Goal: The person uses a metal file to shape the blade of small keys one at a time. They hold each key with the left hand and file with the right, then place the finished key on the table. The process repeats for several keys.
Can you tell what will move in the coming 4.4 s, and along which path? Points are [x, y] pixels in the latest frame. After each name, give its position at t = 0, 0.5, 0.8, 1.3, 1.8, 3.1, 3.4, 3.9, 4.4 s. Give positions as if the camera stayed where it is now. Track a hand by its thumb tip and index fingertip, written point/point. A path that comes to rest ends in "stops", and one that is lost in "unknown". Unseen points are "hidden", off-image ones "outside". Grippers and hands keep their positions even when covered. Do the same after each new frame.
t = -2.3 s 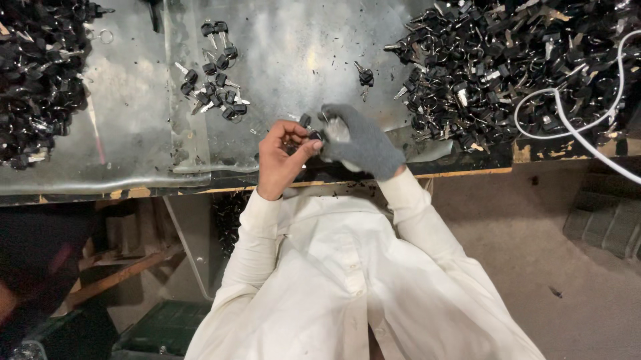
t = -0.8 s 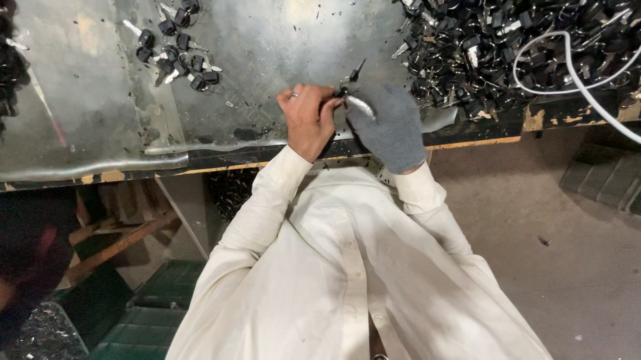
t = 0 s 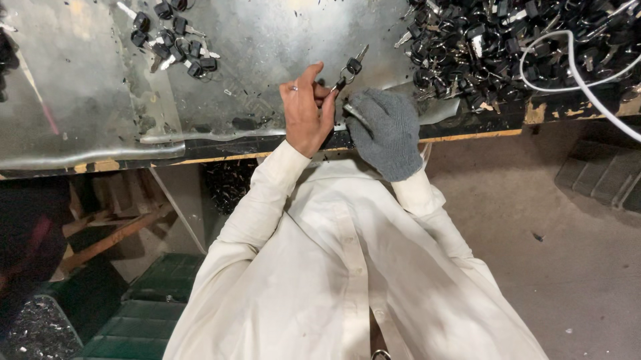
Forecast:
metal file with wrapped handle: [353, 111] [347, 109] [337, 112] [351, 125] [342, 107] [358, 105] [342, 105] [345, 107] [336, 113]
black-headed keys on a ring: [347, 75] [341, 80] [336, 81] [339, 87] [333, 83] stops
left hand: [332, 94]/[319, 68] [321, 95]/[322, 83] [322, 104]/[310, 75] [325, 106]/[331, 87] [319, 99]/[319, 99] [327, 95]/[329, 88] [323, 102]/[330, 99] [327, 101]/[336, 91] [319, 105]/[331, 87]
right hand: [352, 118]/[354, 97] [349, 112]/[352, 95] [341, 119]/[338, 100] [351, 133]/[349, 112] [338, 113]/[341, 93] [352, 113]/[357, 91] [341, 106]/[341, 91] [345, 108]/[341, 91] [341, 117]/[341, 100]

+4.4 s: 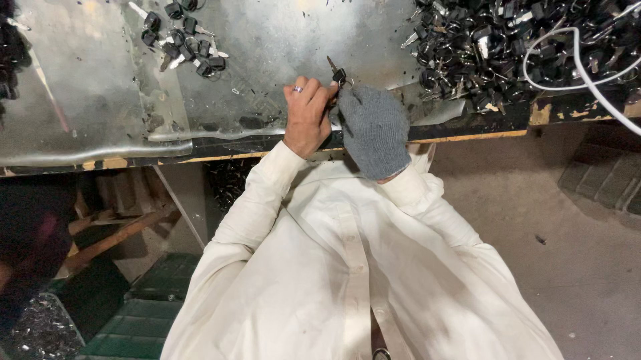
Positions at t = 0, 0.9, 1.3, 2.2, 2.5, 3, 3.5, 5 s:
metal file with wrapped handle: [340, 112] [344, 114] [385, 111] [352, 106] [386, 94] [423, 95] [384, 106] [362, 98]
black-headed keys on a ring: [339, 80] [335, 88] [357, 106] [340, 83] [306, 59] hidden hidden hidden
black-headed keys on a ring: hidden hidden hidden hidden hidden hidden [370, 105] [355, 70]
left hand: [323, 104]/[335, 87] [331, 103]/[320, 77] [346, 118]/[353, 105] [337, 104]/[330, 77] [281, 69]/[275, 45] [404, 40]/[415, 30] [364, 123]/[375, 114] [346, 93]/[350, 84]
right hand: [345, 116]/[345, 99] [347, 121]/[348, 101] [381, 111]/[383, 97] [349, 107]/[348, 90] [403, 101]/[395, 83] [405, 113]/[425, 70] [366, 123]/[380, 90] [358, 99]/[359, 85]

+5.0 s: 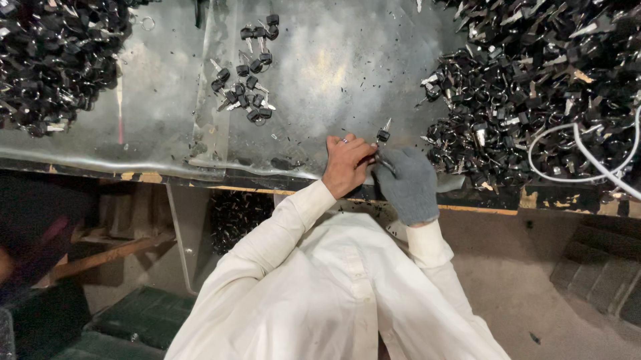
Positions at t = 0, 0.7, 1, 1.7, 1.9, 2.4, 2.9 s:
metal file with wrapped handle: [385, 163] [379, 164] [384, 156] [382, 163] [374, 171] stops
black-headed keys on a ring: [380, 141] [370, 145] [376, 140] [372, 145] [372, 147] [363, 138] [362, 149]
left hand: [369, 158]/[374, 151] [365, 161]/[370, 151] [361, 160]/[372, 145] [360, 164]/[362, 142] [359, 163]/[359, 139] [342, 150]/[349, 140] [354, 170]/[356, 151]
right hand: [381, 163]/[384, 152] [374, 164]/[375, 153] [376, 159]/[379, 151] [372, 165]/[372, 152] [370, 170]/[373, 153] [369, 172]/[374, 157] [367, 172]/[366, 156]

